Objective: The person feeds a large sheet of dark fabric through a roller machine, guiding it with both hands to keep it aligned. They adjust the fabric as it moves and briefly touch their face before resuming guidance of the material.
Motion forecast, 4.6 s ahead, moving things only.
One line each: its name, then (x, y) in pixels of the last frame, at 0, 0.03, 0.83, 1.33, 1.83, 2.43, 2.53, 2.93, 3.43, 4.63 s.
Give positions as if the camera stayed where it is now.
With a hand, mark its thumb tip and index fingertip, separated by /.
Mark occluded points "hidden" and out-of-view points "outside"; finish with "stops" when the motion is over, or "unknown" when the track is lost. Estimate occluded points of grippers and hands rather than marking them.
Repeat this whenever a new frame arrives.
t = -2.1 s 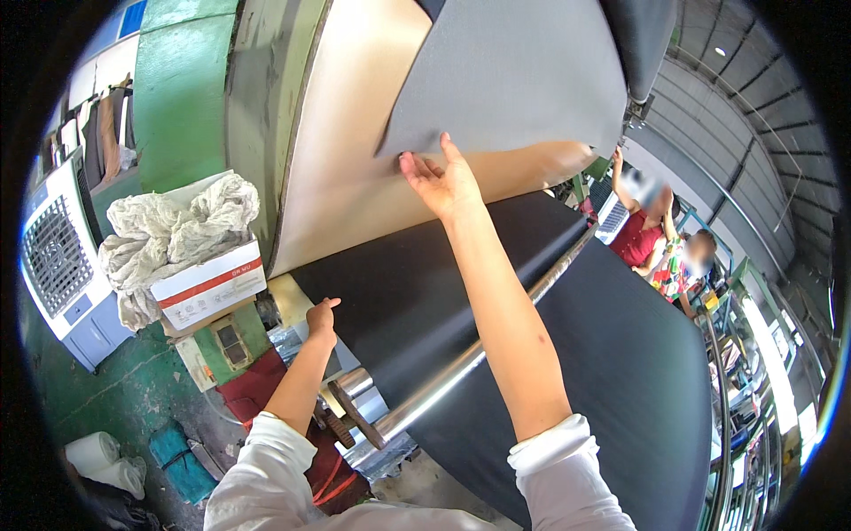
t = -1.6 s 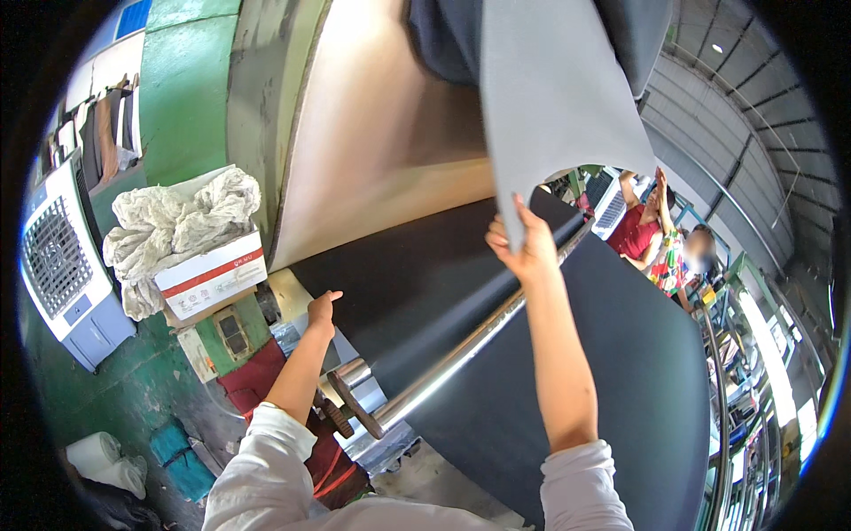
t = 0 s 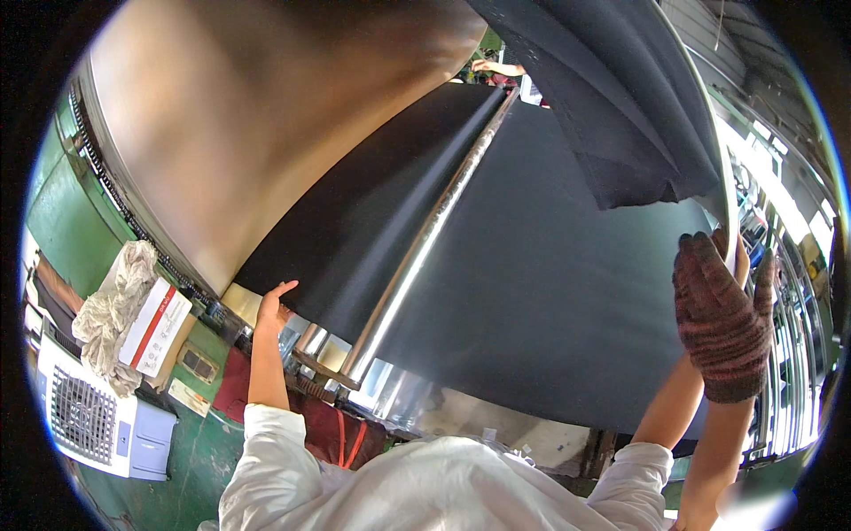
black fabric sheet: (512, 265) (510, 266) (526, 269) (550, 289) (568, 285) (624, 301) (630, 306) (609, 302) (527, 265) (562, 278)
grey sheet with dark backing: (625, 93) (622, 96) (708, 193) hidden hidden hidden hidden hidden hidden (597, 198)
left hand: (285, 283)/(285, 279) (285, 284)/(284, 280) (321, 307)/(306, 321) (310, 301)/(309, 328) (314, 300)/(310, 305) (358, 321)/(347, 314) (360, 324)/(348, 315) (342, 327)/(332, 316) (306, 288)/(298, 275) (319, 302)/(317, 314)
right hand: (706, 278)/(708, 248) (708, 277)/(709, 248) (726, 283)/(737, 267) (623, 420)/(611, 435) outside outside outside outside outside (535, 497)/(534, 500)

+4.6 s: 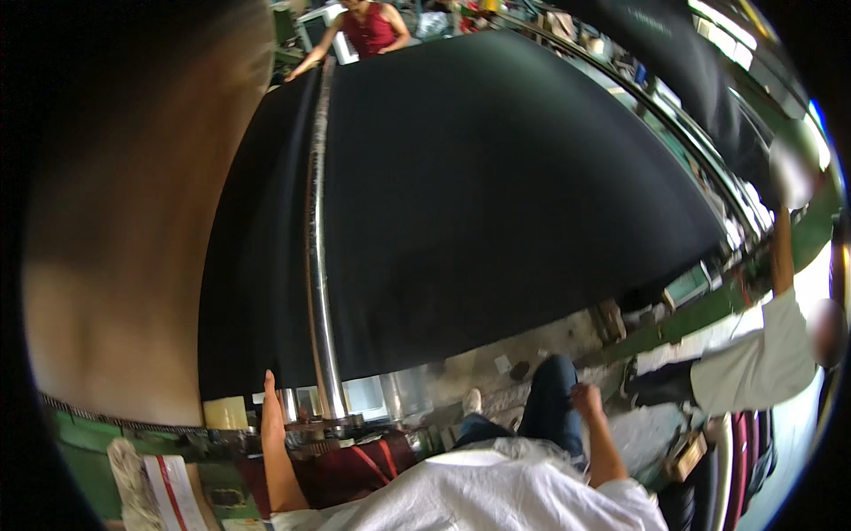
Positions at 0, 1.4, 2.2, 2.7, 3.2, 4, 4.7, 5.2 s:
black fabric sheet: (452, 199) (453, 213) (421, 258) (415, 265) (414, 244) (423, 285) (357, 346) (351, 347)
left hand: (265, 376)/(275, 384) (284, 385)/(267, 389) (292, 387)/(281, 390) (292, 385)/(280, 389) (290, 382)/(275, 388) (272, 378)/(239, 391) (269, 377)/(237, 378) (262, 373)/(234, 374)
right hand: (573, 393)/(574, 395) (557, 417)/(558, 408) (532, 419)/(531, 415) (531, 413)/(533, 411) (530, 412)/(533, 409) (531, 414)/(534, 413) (528, 419)/(530, 416) (524, 420)/(526, 416)

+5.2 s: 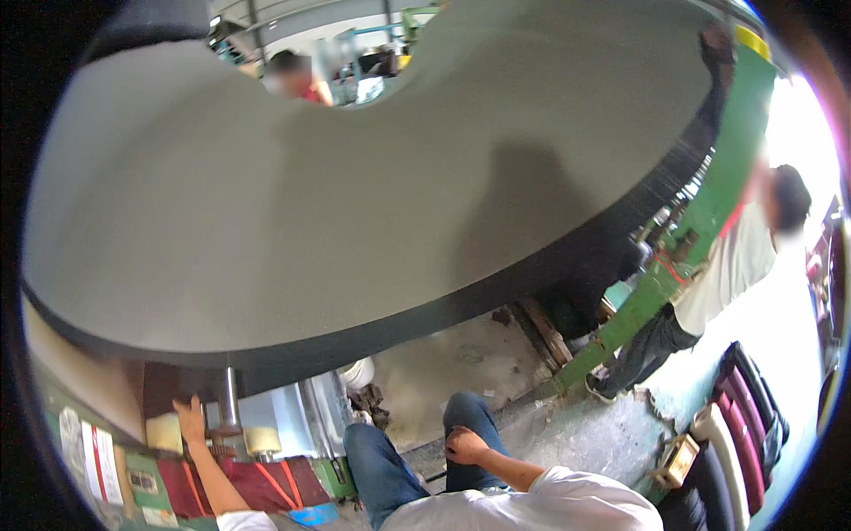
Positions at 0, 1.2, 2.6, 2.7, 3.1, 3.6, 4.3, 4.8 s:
black fabric sheet: (273, 382) (289, 353) (385, 258) (372, 245) (338, 244) (339, 243) (323, 247) (322, 259)

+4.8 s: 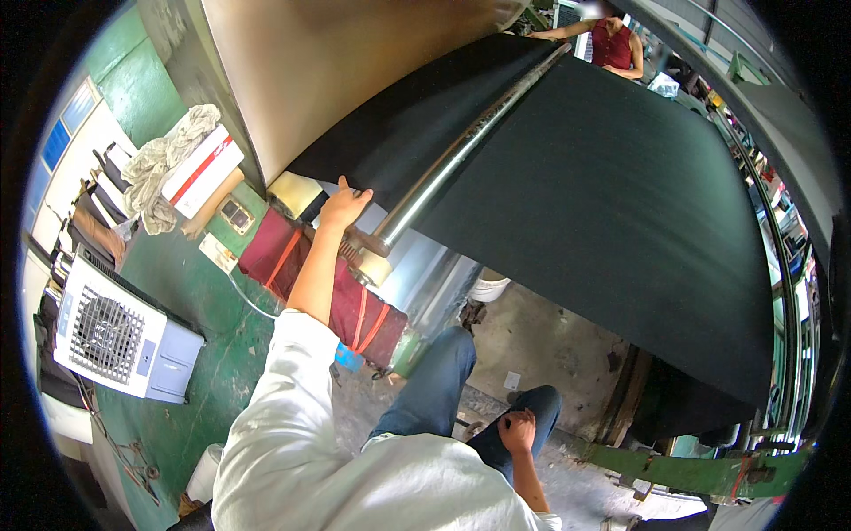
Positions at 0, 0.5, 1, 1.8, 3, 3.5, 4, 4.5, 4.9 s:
black fabric sheet: (578, 192) (563, 206) (534, 228) (464, 235) (553, 255) (565, 251) (573, 246) (530, 253) (524, 263)
left hand: (369, 189)/(337, 177) (369, 192)/(336, 178) (369, 193)/(336, 179) (367, 191)/(342, 176) (355, 189)/(342, 174) (360, 187)/(340, 172) (351, 186)/(335, 170) (346, 181)/(330, 168) (355, 183)/(335, 169)

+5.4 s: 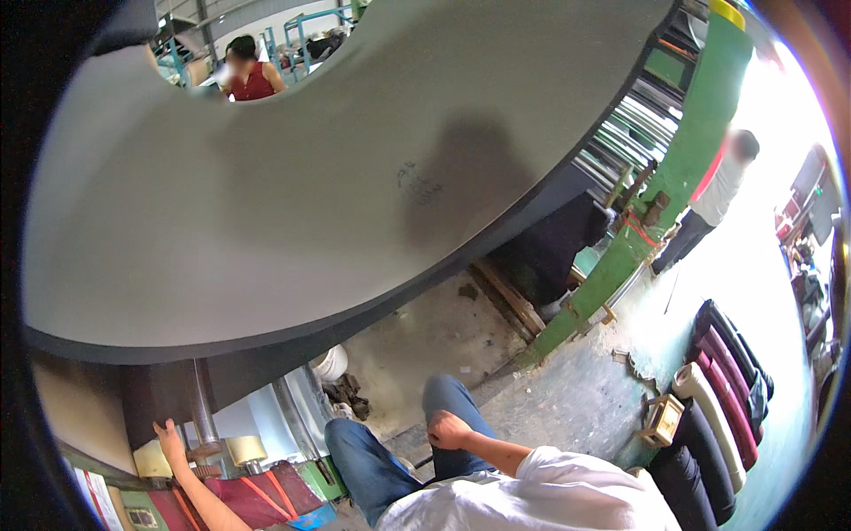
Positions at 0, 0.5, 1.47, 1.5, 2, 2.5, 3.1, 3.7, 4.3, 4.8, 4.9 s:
black fabric sheet: (286, 361) (274, 366) (264, 294) (262, 295) (273, 305) (296, 321) (302, 311) (293, 318) (288, 296) stops

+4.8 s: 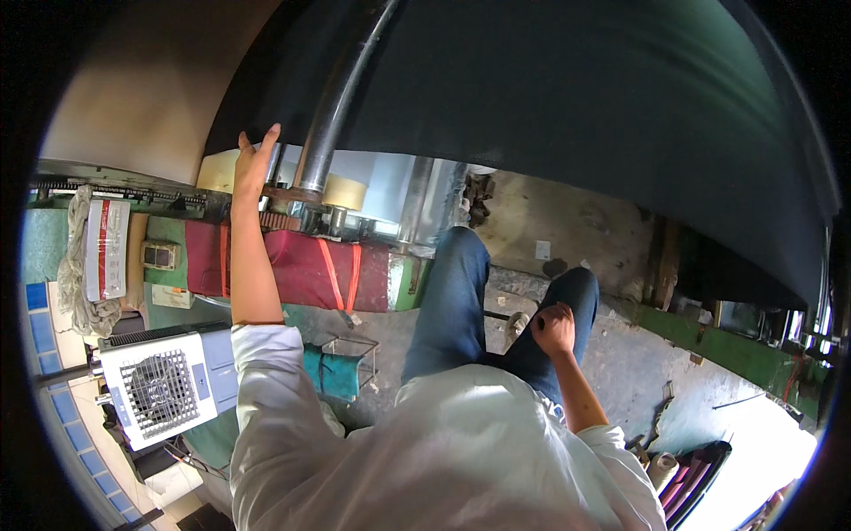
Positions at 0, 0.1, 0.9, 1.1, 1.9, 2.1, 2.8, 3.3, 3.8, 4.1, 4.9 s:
black fabric sheet: (519, 86) (519, 85) (529, 70) (535, 47) (524, 48) (517, 43) (516, 40) (515, 38) (523, 44) (518, 55) (520, 56)

